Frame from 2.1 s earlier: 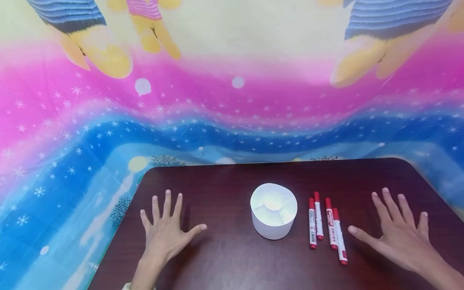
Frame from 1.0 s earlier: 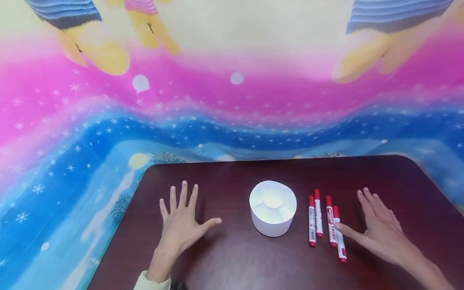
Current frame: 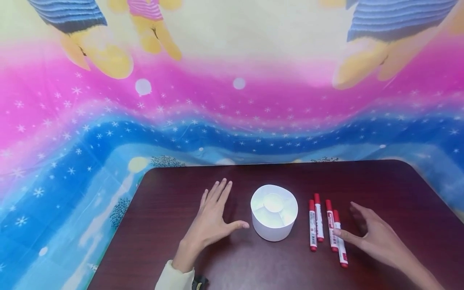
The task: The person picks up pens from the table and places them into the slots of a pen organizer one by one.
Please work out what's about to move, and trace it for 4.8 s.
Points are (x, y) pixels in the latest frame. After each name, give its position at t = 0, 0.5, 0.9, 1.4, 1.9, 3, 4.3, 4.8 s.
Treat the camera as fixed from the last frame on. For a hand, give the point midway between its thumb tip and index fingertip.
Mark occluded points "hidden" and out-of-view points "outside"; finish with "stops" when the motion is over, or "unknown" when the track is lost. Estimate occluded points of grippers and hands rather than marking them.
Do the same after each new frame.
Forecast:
red-capped white marker: (340, 239) (340, 239) (340, 239) (340, 239) (340, 239) (333, 206) (307, 186) (303, 185)
left hand: (242, 202) (254, 205) (257, 206) (261, 208) (263, 209) stops
right hand: (348, 217) (348, 217) (347, 218) (341, 225) (341, 226) (335, 195) (312, 174) (310, 175)

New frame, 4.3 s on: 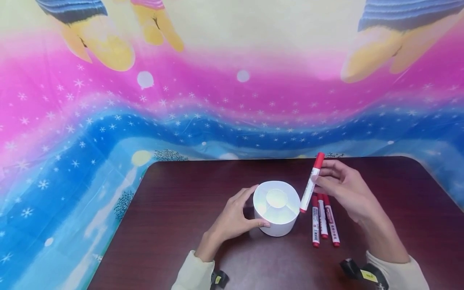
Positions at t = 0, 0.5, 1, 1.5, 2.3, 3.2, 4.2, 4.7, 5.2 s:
red-capped white marker: (312, 183) (308, 182) (307, 182) (305, 182) (302, 184) (298, 186) (291, 193) (263, 185) (263, 185)
right hand: (317, 170) (314, 172) (312, 174) (311, 175) (307, 176) (302, 178) (300, 179) (311, 181) (331, 185)

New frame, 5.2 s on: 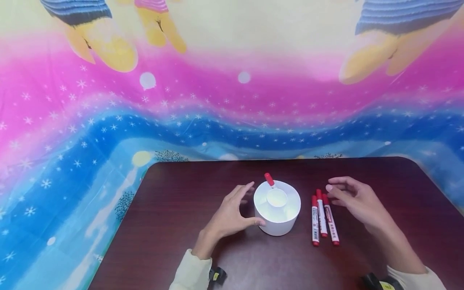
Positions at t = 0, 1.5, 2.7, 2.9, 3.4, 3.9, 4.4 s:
red-capped white marker: (331, 219) (331, 219) (330, 219) (332, 219) (333, 214) (326, 206) (316, 194)
right hand: (330, 185) (336, 199) (330, 210) (331, 210) (334, 205) (327, 196) (317, 184)

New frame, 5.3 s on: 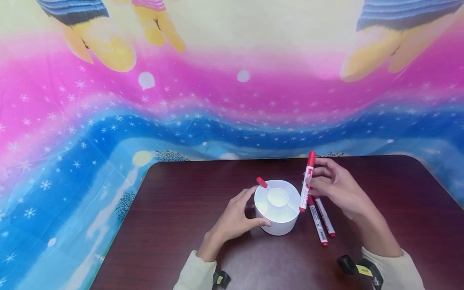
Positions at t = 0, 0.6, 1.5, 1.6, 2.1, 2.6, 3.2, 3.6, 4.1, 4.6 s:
red-capped white marker: (307, 181) (306, 179) (304, 181) (303, 182) (302, 183) (299, 184) (298, 186) (298, 185) (292, 190) (266, 183)
right hand: (311, 171) (311, 168) (307, 174) (307, 174) (304, 176) (301, 177) (301, 177) (300, 178) (297, 181) (304, 178)

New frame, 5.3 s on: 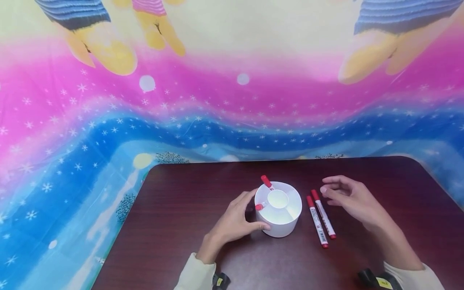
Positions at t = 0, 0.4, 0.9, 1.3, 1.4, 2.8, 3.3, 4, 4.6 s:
red-capped white marker: (323, 213) (323, 213) (323, 213) (323, 213) (323, 213) (323, 213) (324, 215) (331, 208) (329, 192)
right hand: (324, 186) (327, 189) (330, 192) (330, 195) (331, 195) (325, 203) (322, 205) (331, 198) (328, 182)

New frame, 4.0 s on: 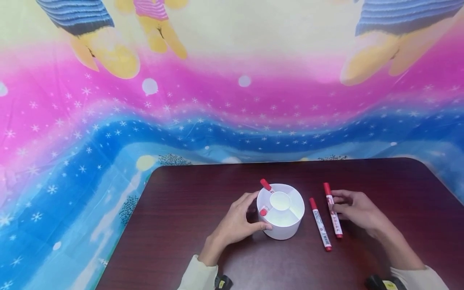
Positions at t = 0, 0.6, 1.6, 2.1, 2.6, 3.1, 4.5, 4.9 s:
red-capped white marker: (333, 210) (329, 194) (311, 181) (309, 181) (308, 183) (307, 184) (301, 187) (299, 187)
right hand: (334, 199) (331, 183) (316, 171) (316, 172) (313, 174) (311, 175) (305, 179) (303, 181)

